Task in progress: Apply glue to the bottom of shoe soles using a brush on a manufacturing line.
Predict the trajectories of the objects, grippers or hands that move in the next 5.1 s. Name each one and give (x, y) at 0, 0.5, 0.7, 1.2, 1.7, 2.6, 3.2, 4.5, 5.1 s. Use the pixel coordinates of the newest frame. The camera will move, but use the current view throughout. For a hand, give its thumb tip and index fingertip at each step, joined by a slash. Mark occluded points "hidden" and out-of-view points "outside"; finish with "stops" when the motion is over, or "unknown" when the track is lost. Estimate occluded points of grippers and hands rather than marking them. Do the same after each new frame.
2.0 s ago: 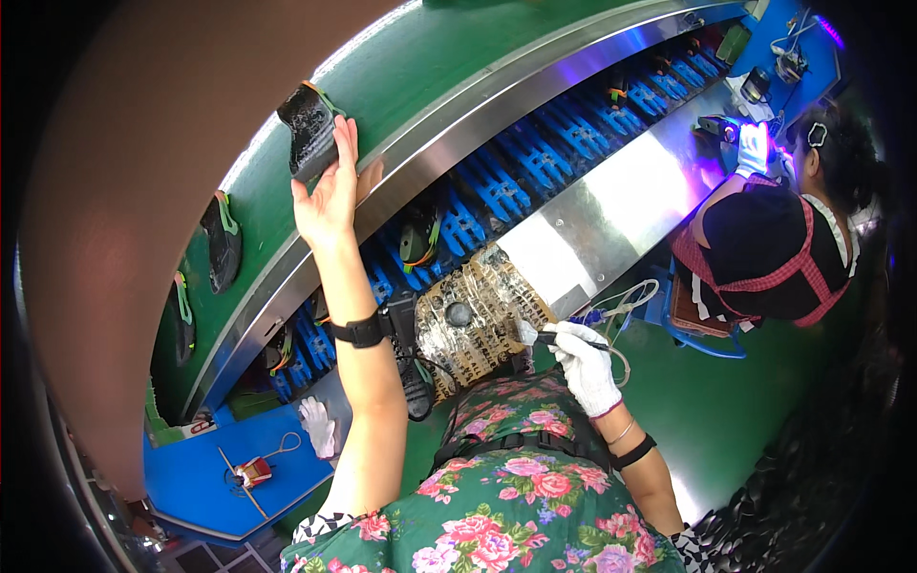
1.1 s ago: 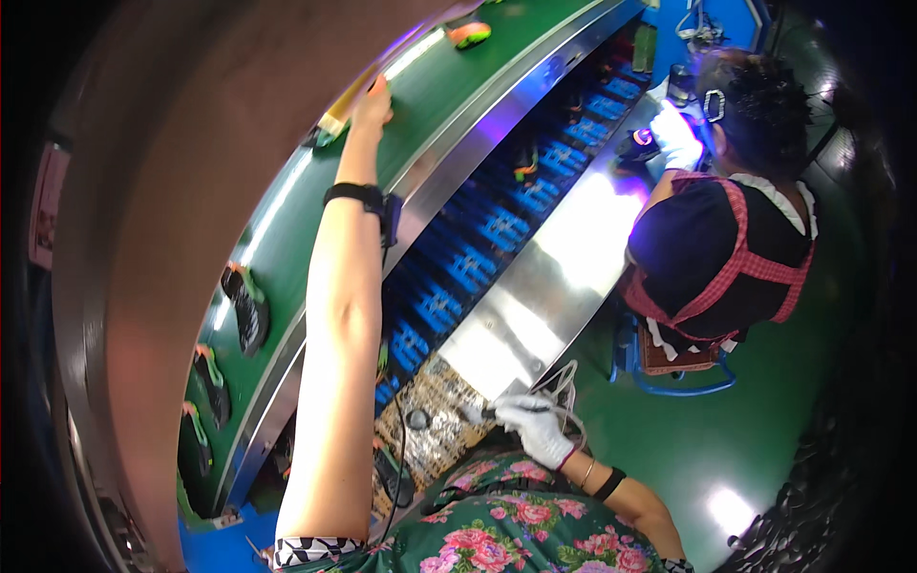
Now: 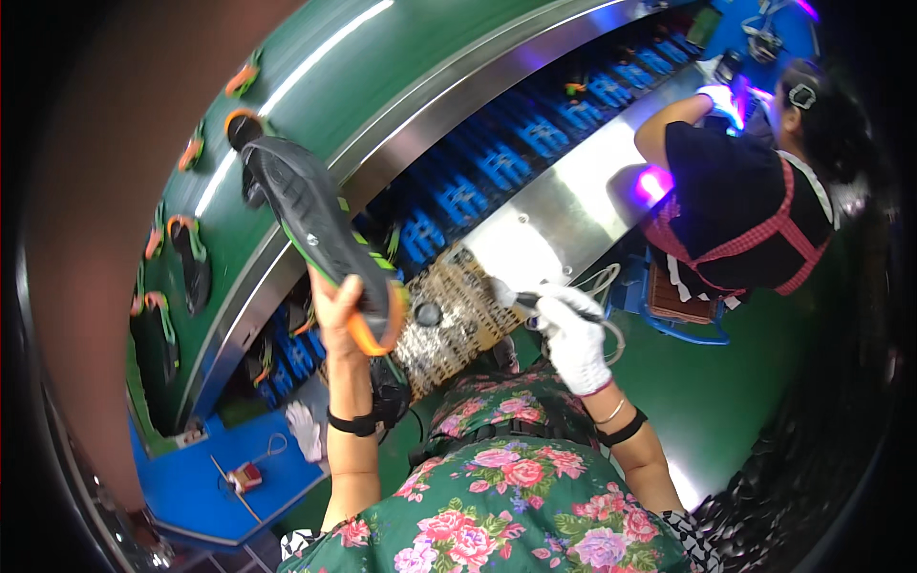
glue brush with black handle: (527, 299) (449, 348) (420, 354) (397, 285) (410, 303) (422, 327) (433, 345) (447, 354) (454, 354)
black shoe sole with orange and green trim: (324, 236) (420, 328) (413, 332) (415, 332) (442, 325) (413, 318) (400, 312) (369, 292) (363, 285)
left hand: (354, 281)/(339, 242) (430, 369)/(438, 323) (353, 337)/(407, 308) (350, 339)/(403, 300) (382, 324)/(450, 294) (372, 324)/(441, 303) (386, 315)/(446, 322) (346, 303)/(414, 288) (344, 307)/(408, 279)
right hand: (544, 307)/(541, 295) (473, 366)/(473, 348) (449, 372)/(443, 358) (425, 332)/(403, 310) (445, 359)/(423, 337) (454, 368)/(437, 353) (461, 380)/(444, 366) (470, 377)/(466, 367) (479, 371)/(476, 363)

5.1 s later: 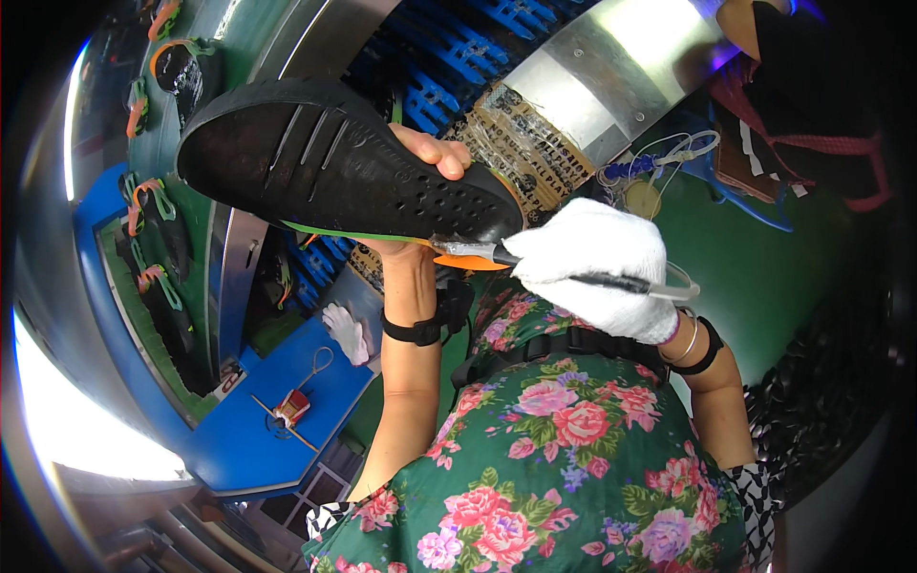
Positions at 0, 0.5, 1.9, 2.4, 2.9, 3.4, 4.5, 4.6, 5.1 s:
glue brush with black handle: (502, 254) (526, 242) (551, 255) (555, 259) (574, 256) (552, 263) (586, 227) (571, 230) (557, 268)
black shoe sole with orange and green trim: (348, 172) (343, 168) (396, 134) (405, 140) (392, 147) (400, 133) (448, 113) (452, 112) (504, 124)
left hand: (321, 216)/(415, 149) (328, 194)/(422, 145) (347, 175)/(468, 116) (376, 178)/(492, 140) (395, 168)/(467, 145) (412, 158)/(487, 131) (395, 127)/(516, 126) (344, 137)/(513, 108) (364, 109)/(547, 80)
right hand: (540, 276)/(536, 267) (557, 265)/(554, 247) (588, 307)/(582, 300) (589, 290)/(581, 274) (606, 287)/(604, 271) (579, 320)/(576, 301) (612, 269)/(612, 249) (597, 269)/(592, 250) (593, 296)/(579, 286)

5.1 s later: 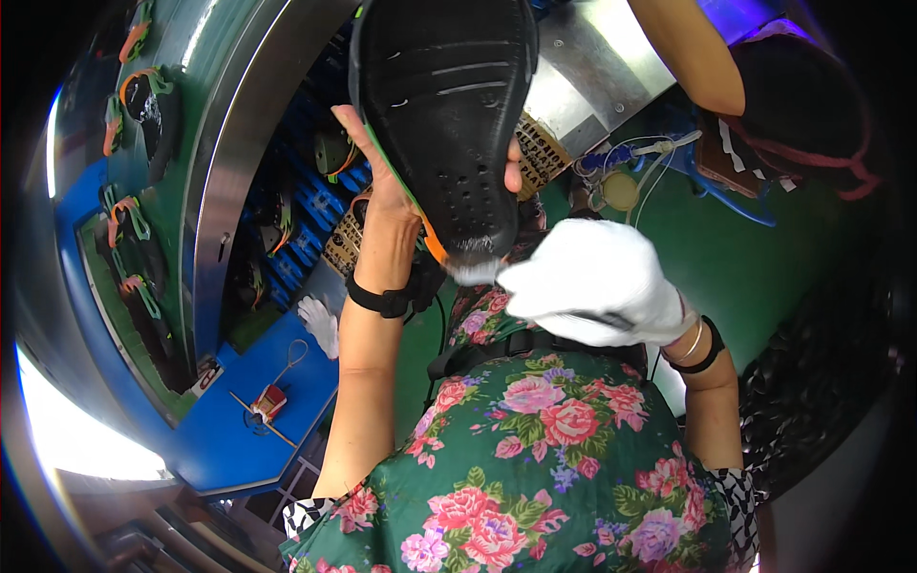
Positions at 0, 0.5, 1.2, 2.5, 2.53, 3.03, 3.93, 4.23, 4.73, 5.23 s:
glue brush with black handle: (502, 274) (500, 269) (532, 228) (500, 113) (494, 107) (464, 132) (486, 172) (491, 198) (488, 277) (505, 237)
black shoe sole with orange and green trim: (447, 126) (489, 140) (493, 146) (489, 144) (487, 145) (480, 123) (407, 98) (392, 101) (391, 110) (435, 107)
left hand: (308, 118)/(495, 76) (364, 89)/(525, 114) (407, 84)/(531, 130) (425, 148)/(535, 124) (425, 151)/(530, 125) (423, 143)/(536, 104) (360, 120)/(472, 52) (349, 124)/(453, 48) (330, 136)/(459, 50) (344, 131)/(503, 84)
right hand: (542, 302)/(523, 293) (543, 312)/(527, 300) (568, 236)/(562, 222) (564, 199)/(543, 154) (557, 197)/(532, 148) (516, 225)/(485, 174) (526, 242)/(500, 224) (527, 260)/(509, 239) (530, 288)/(520, 271) (540, 287)/(522, 272)

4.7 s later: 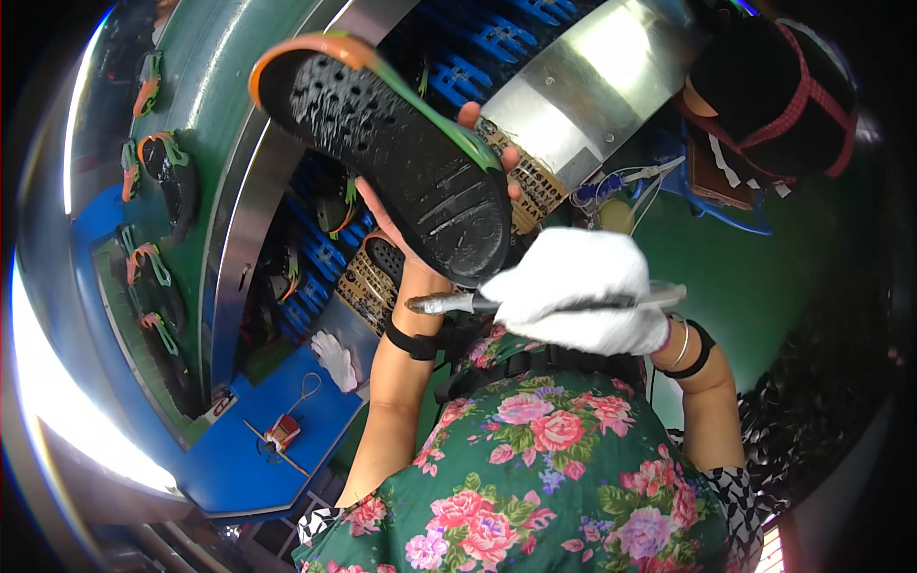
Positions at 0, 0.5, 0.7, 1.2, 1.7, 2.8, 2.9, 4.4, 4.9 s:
glue brush with black handle: (481, 302) (496, 267) (490, 332) (501, 282) (503, 264) (603, 254) (605, 246) (563, 222) (644, 202)
black shoe sole with orange and green trim: (394, 158) (430, 156) (452, 155) (513, 168) (493, 164) (356, 192) (349, 199) (433, 210) (442, 211)
left hand: (341, 181)/(450, 102) (354, 177)/(490, 130) (372, 162)/(489, 132) (414, 162)/(483, 158) (427, 156)/(499, 153) (352, 207)/(401, 164) (354, 214)/(388, 163) (415, 286)/(441, 197) (426, 285)/(429, 189)
right hand: (520, 311)/(508, 295) (529, 310)/(512, 296) (531, 347)/(509, 336) (538, 332)/(512, 323) (546, 291)/(534, 282) (624, 258)/(622, 242) (630, 252)/(629, 234) (583, 224)/(578, 207) (666, 222)/(664, 206)

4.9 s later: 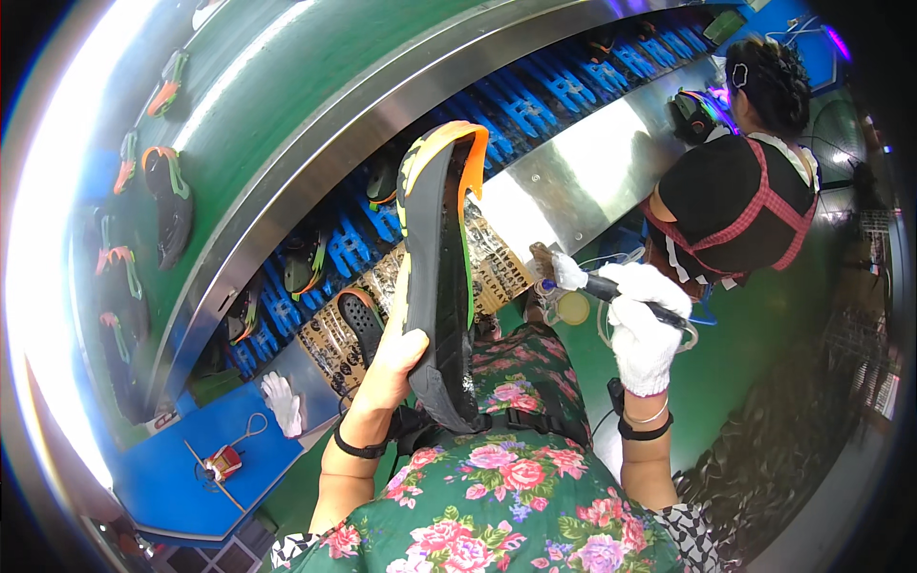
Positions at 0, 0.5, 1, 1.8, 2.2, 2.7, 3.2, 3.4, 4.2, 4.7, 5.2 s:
glue brush with black handle: (599, 286) (585, 277) (582, 255) (599, 291) (588, 294) (508, 285) (498, 306) (506, 307) (534, 303) (573, 277) (478, 283)
black shoe sole with orange and green trim: (441, 275) (460, 283) (467, 287) (435, 272) (327, 251) (265, 88) (244, 96) stops
black shoe sole with orange and green trim: hidden hidden hidden hidden hidden outside outside outside (267, 89) (437, 234) (424, 292)
left hand: (416, 335)/(418, 258) (441, 355)/(429, 254) (457, 366)/(438, 254) (402, 318)/(423, 260) (283, 272)/(369, 243) (223, 129)/(289, 74) (277, 75)/(357, 34) outside (315, 200)/(251, 181) (452, 245)/(473, 201) (352, 286)/(447, 252)
right hand: (615, 303)/(615, 290) (603, 295)/(608, 281) (616, 260)/(606, 244) (621, 280)/(612, 262) (613, 288)/(602, 272) (531, 277)/(523, 267) (521, 301)/(510, 292) (526, 301)/(517, 293) (558, 290)/(549, 281) (601, 284)/(589, 255) (503, 299)/(503, 277)

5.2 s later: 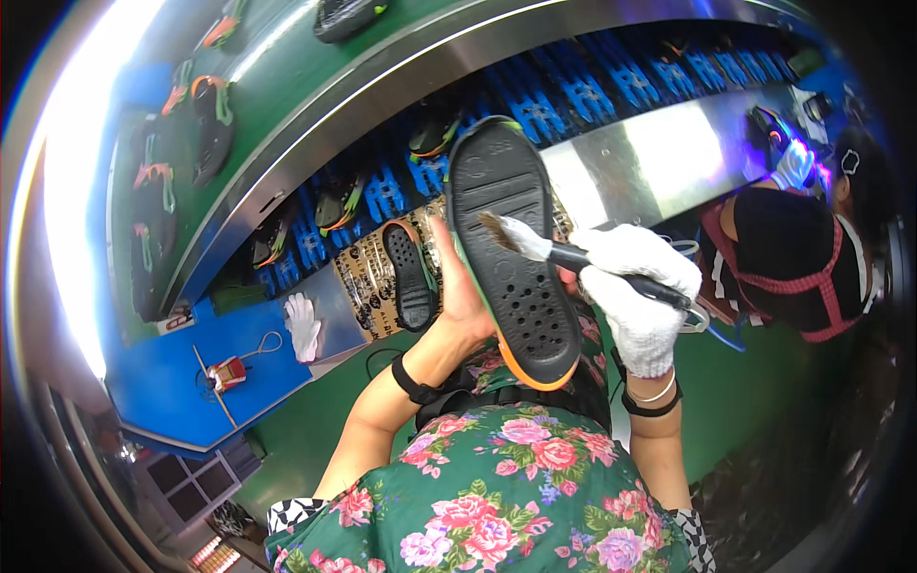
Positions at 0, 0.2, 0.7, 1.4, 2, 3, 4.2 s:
glue brush with black handle: (566, 256) (551, 237) (509, 239) (515, 253) (555, 202) (543, 244) (545, 281)
black shoe sole with orange and green trim: (512, 251) (516, 250) (521, 236) (517, 222) (530, 226) (530, 202) (537, 174)
left hand: (418, 222)/(534, 214) (416, 228)/(517, 211) (433, 237)/(526, 225) (452, 227)/(523, 216) (458, 222)/(531, 210) (424, 197)/(551, 203) (394, 173)/(530, 171)
right hand: (585, 279)/(593, 258) (579, 274)/(580, 259) (543, 301)/(532, 254) (542, 309)/(527, 284) (558, 280)/(552, 243) (565, 290)/(561, 263) (562, 324)/(564, 300)

